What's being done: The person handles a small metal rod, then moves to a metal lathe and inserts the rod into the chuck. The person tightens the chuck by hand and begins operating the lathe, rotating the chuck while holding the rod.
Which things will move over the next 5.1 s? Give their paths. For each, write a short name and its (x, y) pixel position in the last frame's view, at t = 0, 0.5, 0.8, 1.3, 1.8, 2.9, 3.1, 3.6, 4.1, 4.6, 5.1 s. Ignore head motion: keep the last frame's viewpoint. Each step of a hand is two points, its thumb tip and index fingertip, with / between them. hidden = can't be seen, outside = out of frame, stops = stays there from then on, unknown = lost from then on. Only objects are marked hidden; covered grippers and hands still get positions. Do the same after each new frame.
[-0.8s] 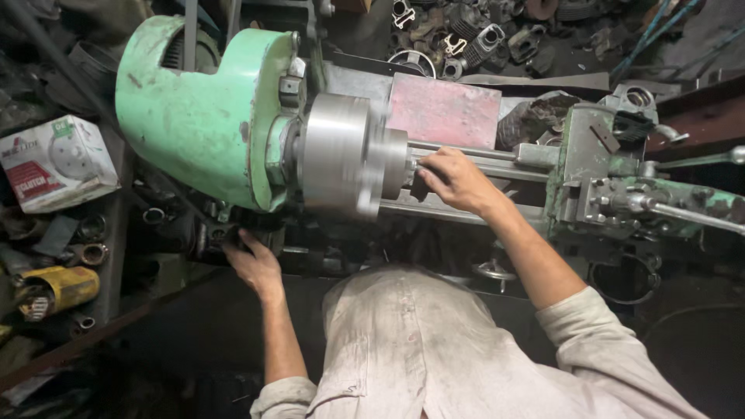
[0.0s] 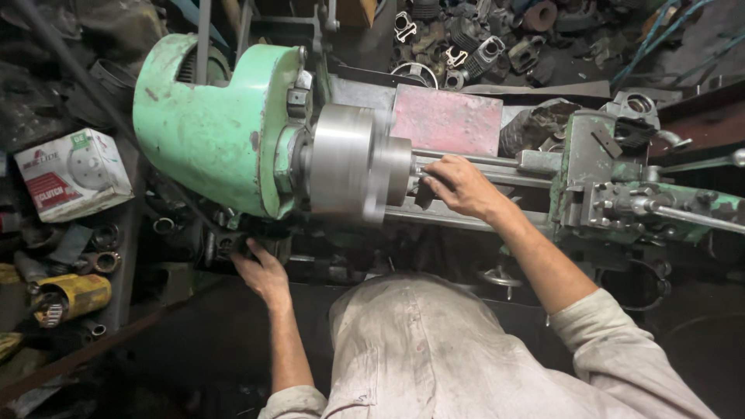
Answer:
small metal rod: (424, 176) (421, 175) (421, 175) (447, 187) (444, 178) (423, 174) stops
left hand: (250, 235)/(232, 238) (248, 235)/(231, 239) (249, 234)/(232, 238) (252, 232)/(231, 238) (258, 232)/(238, 235) (263, 232)/(231, 237) stops
right hand: (427, 183)/(425, 172) (426, 183)/(425, 172) (427, 183)/(426, 172) (449, 193)/(449, 181) (442, 184)/(440, 168) (427, 183)/(425, 170) stops

